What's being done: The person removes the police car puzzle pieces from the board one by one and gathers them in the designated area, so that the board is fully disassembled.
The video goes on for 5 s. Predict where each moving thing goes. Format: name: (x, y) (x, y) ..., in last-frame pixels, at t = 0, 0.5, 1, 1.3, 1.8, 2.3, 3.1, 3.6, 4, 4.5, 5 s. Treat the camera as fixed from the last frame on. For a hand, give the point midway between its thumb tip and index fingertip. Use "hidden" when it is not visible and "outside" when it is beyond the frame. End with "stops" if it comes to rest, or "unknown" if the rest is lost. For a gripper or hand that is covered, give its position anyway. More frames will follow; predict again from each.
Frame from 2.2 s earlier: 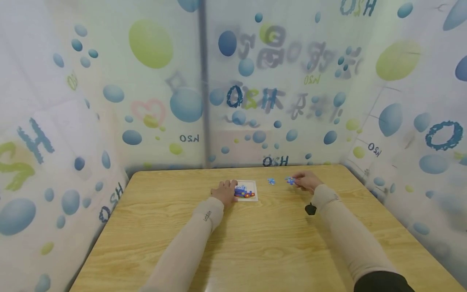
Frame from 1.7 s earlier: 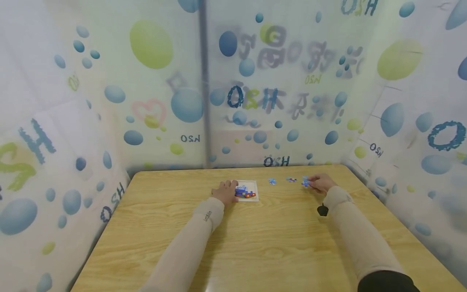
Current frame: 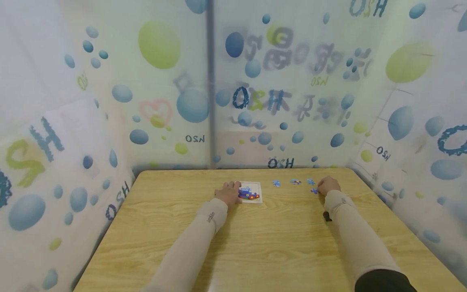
blue puzzle piece with car window: (249, 192) (249, 192) (249, 192) (249, 192) (246, 191) (246, 189) (249, 186) (256, 185) (263, 184) (272, 184) (284, 187)
right hand: (315, 188) (294, 179) (257, 184) (245, 188) (244, 188) (243, 187) (246, 185) (253, 183) (260, 183) (269, 183) (281, 185)

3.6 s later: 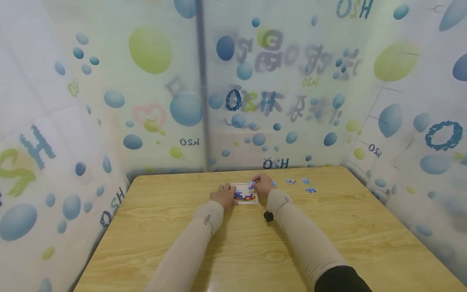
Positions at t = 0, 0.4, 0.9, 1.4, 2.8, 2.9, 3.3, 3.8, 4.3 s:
blue puzzle piece with car window: (252, 186) (258, 185) (267, 185) (279, 187) (294, 191) stops
right hand: (249, 184) (255, 184) (264, 184) (277, 185) (291, 187) (291, 187) (291, 188) (292, 186) (279, 178)

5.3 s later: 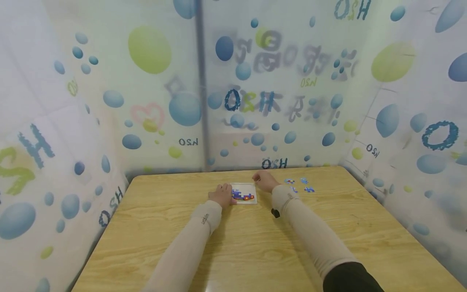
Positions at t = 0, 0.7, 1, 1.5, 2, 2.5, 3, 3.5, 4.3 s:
right hand: (251, 181) (237, 186) (235, 188) stops

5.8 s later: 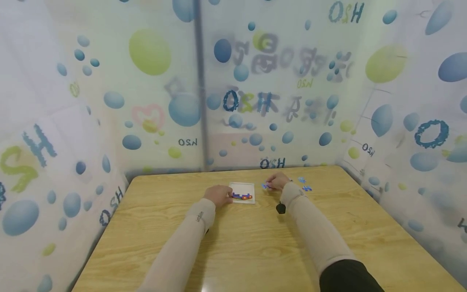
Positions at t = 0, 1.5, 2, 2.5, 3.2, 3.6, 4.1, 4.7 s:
right hand: (263, 184) (260, 186) (247, 199) (247, 198) (247, 198) (246, 198) (246, 197) (244, 194)

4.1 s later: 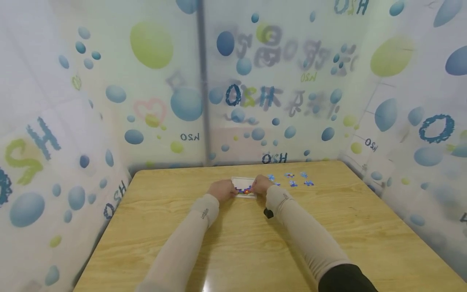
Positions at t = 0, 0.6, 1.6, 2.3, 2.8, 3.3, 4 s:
red and blue corner puzzle piece: (250, 191) (250, 190) (266, 183) (285, 181) (294, 182) (302, 184) (311, 189)
right hand: (248, 192) (246, 189) (262, 182) (281, 180) (290, 182) (299, 184) (308, 189)

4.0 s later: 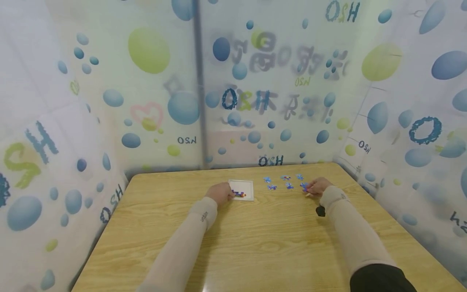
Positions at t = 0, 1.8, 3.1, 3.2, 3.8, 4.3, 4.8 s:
dark blue edge puzzle piece: (242, 195) (242, 195) (240, 194) (240, 194) (240, 193) (244, 189) (251, 188)

